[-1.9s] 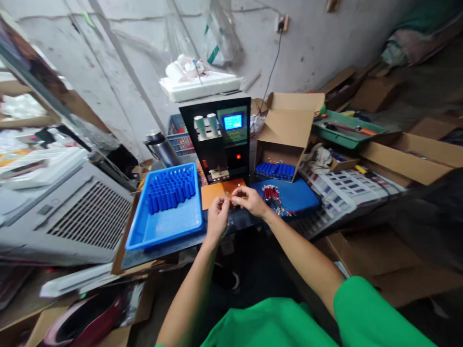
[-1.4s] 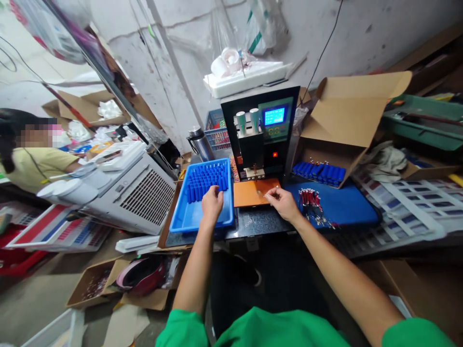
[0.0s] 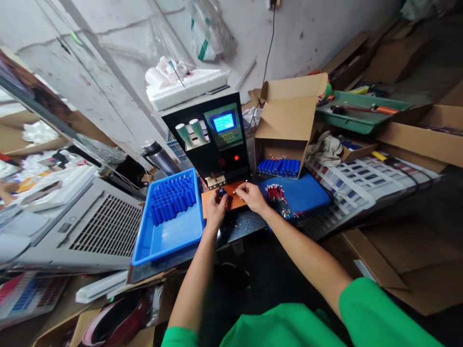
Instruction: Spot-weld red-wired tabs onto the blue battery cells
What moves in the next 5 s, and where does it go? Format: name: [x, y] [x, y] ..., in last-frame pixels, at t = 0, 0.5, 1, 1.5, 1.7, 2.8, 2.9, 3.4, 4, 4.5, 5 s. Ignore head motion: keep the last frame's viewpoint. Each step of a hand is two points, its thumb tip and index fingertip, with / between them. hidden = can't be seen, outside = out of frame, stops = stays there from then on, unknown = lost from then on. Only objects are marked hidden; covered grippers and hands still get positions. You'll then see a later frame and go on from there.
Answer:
red-wired tab lead: [236, 191] [226, 188] [226, 188] [225, 188] [225, 187] [231, 194] [231, 194] [230, 197] [234, 190] [233, 190] [228, 190]
left hand: [227, 193]/[226, 192] [226, 194]/[225, 190] [225, 194]/[224, 189] [225, 194]/[224, 189] [225, 194]/[224, 189] [223, 207]/[223, 206] [224, 206]/[225, 207] [227, 201]/[226, 202] [232, 201]/[228, 190] [227, 193]/[226, 197] [227, 194]/[228, 191]
right hand: [234, 189]/[238, 191] [223, 186]/[226, 190] [222, 187]/[224, 189] [222, 188]/[223, 190] [222, 187]/[223, 189] [228, 189]/[235, 195] [229, 190]/[235, 195] [228, 198]/[231, 198] [233, 186]/[237, 191] [232, 185]/[236, 190] [229, 185]/[232, 188]

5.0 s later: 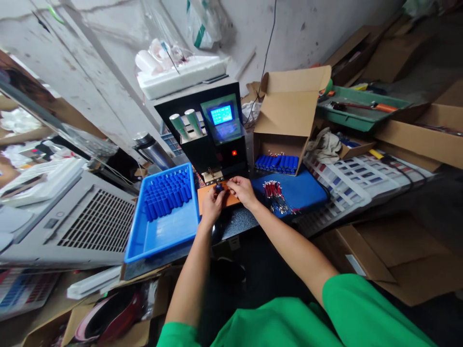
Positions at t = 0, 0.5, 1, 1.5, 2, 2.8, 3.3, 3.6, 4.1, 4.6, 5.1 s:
blue battery cell: [218, 190] [218, 190] [217, 191] [217, 190] [218, 190] [236, 181] [268, 155] hidden hidden hidden hidden
red-wired tab lead: [225, 186] [221, 185] [221, 185] [221, 185] [226, 182] [234, 179] [268, 151] hidden hidden hidden hidden

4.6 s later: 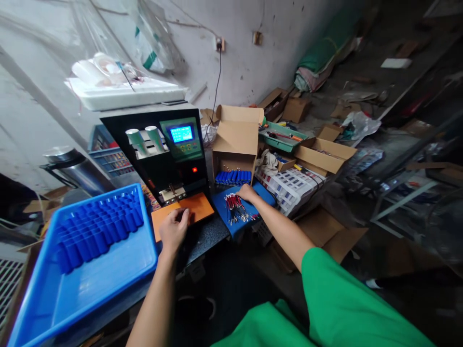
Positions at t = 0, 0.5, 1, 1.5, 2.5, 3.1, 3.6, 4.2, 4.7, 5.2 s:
blue battery cell: hidden hidden hidden hidden hidden [118, 244] [173, 216] [180, 212] stops
red-wired tab lead: hidden hidden [238, 188] [214, 208] [194, 220] [194, 219] [197, 214] [193, 206] [186, 206] [186, 206]
left hand: [188, 210]/[188, 212] [188, 211]/[188, 212] [189, 213]/[190, 212] [208, 219]/[211, 216] [141, 238]/[136, 232] [133, 240]/[124, 238] [186, 212]/[179, 210] [190, 211]/[187, 211] stops
right hand: [237, 193]/[239, 195] [241, 184]/[242, 188] [234, 178]/[237, 181] [213, 199]/[217, 202] [197, 218]/[201, 220] [196, 217]/[199, 219] [196, 214]/[200, 216] [191, 204]/[195, 206] [183, 206]/[184, 208] [183, 207]/[184, 208]

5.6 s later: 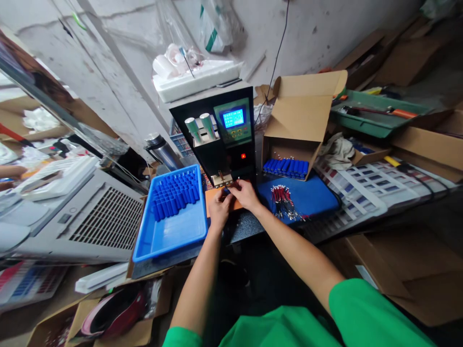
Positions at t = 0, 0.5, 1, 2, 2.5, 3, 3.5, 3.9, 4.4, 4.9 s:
red-wired tab lead: [231, 187] [231, 187] [233, 192] [234, 193] stops
left hand: [232, 193]/[231, 188] [232, 193]/[231, 188] [232, 193]/[232, 192] [233, 194]/[233, 193] [233, 193]/[232, 191] [232, 193]/[232, 191] [234, 193]/[233, 191] [226, 203]/[226, 201] [231, 204]/[232, 207] [232, 204]/[231, 200]
right hand: [229, 187]/[230, 188] [229, 187]/[230, 188] [232, 192]/[237, 195] [232, 193]/[238, 196] [233, 193]/[238, 195] stops

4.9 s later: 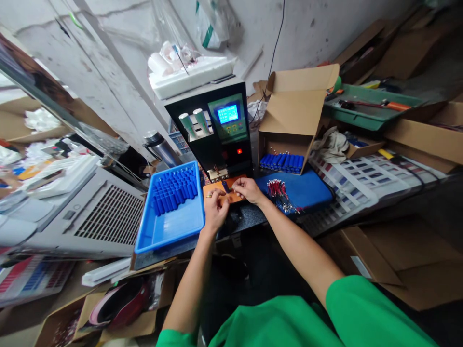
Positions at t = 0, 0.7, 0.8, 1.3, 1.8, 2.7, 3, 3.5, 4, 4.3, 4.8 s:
blue battery cell: [226, 186] [221, 188] [222, 187] [222, 186] [223, 187] [223, 187] [223, 187] [223, 187] [223, 186] [224, 187] [236, 182]
left hand: [227, 198]/[227, 194] [229, 187]/[228, 185] stops
right hand: [231, 187]/[234, 188] [234, 178]/[237, 182] [233, 177]/[237, 182] [230, 178]/[233, 182] [222, 179]/[227, 183] [225, 181]/[226, 183] [225, 181]/[226, 183] [224, 181]/[226, 184] [225, 181]/[227, 184] [225, 187]/[227, 187] [234, 181]/[234, 182]

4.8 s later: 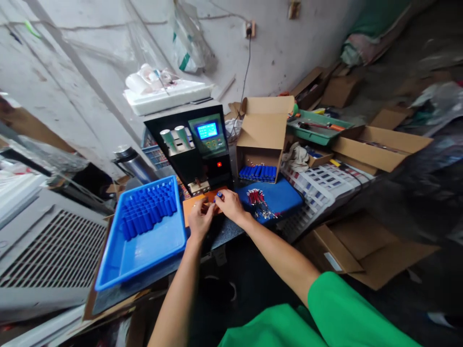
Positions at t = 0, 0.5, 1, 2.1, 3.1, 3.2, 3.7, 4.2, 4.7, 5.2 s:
blue battery cell: [220, 196] [249, 168] hidden hidden hidden hidden hidden hidden hidden hidden
red-wired tab lead: [218, 194] [248, 164] hidden hidden hidden hidden hidden hidden hidden hidden
red-wired tab lead: hidden hidden hidden hidden hidden hidden [254, 189] [262, 179] [242, 190] [223, 207]
left hand: [213, 204]/[210, 199] [212, 202]/[210, 201] [212, 202]/[211, 201] [212, 201]/[211, 201] [213, 202]/[212, 202] [213, 202]/[212, 201] [212, 201]/[212, 201] [213, 201]/[212, 200] [232, 207]/[230, 202] [220, 213]/[221, 215]
right hand: [218, 195]/[218, 196] [250, 169]/[247, 167] [251, 170]/[250, 169] [255, 174]/[246, 169] [252, 172]/[247, 168] [252, 173]/[247, 167] [255, 187]/[255, 189] [258, 173]/[262, 176] [242, 178]/[247, 181] [223, 201]/[225, 200]

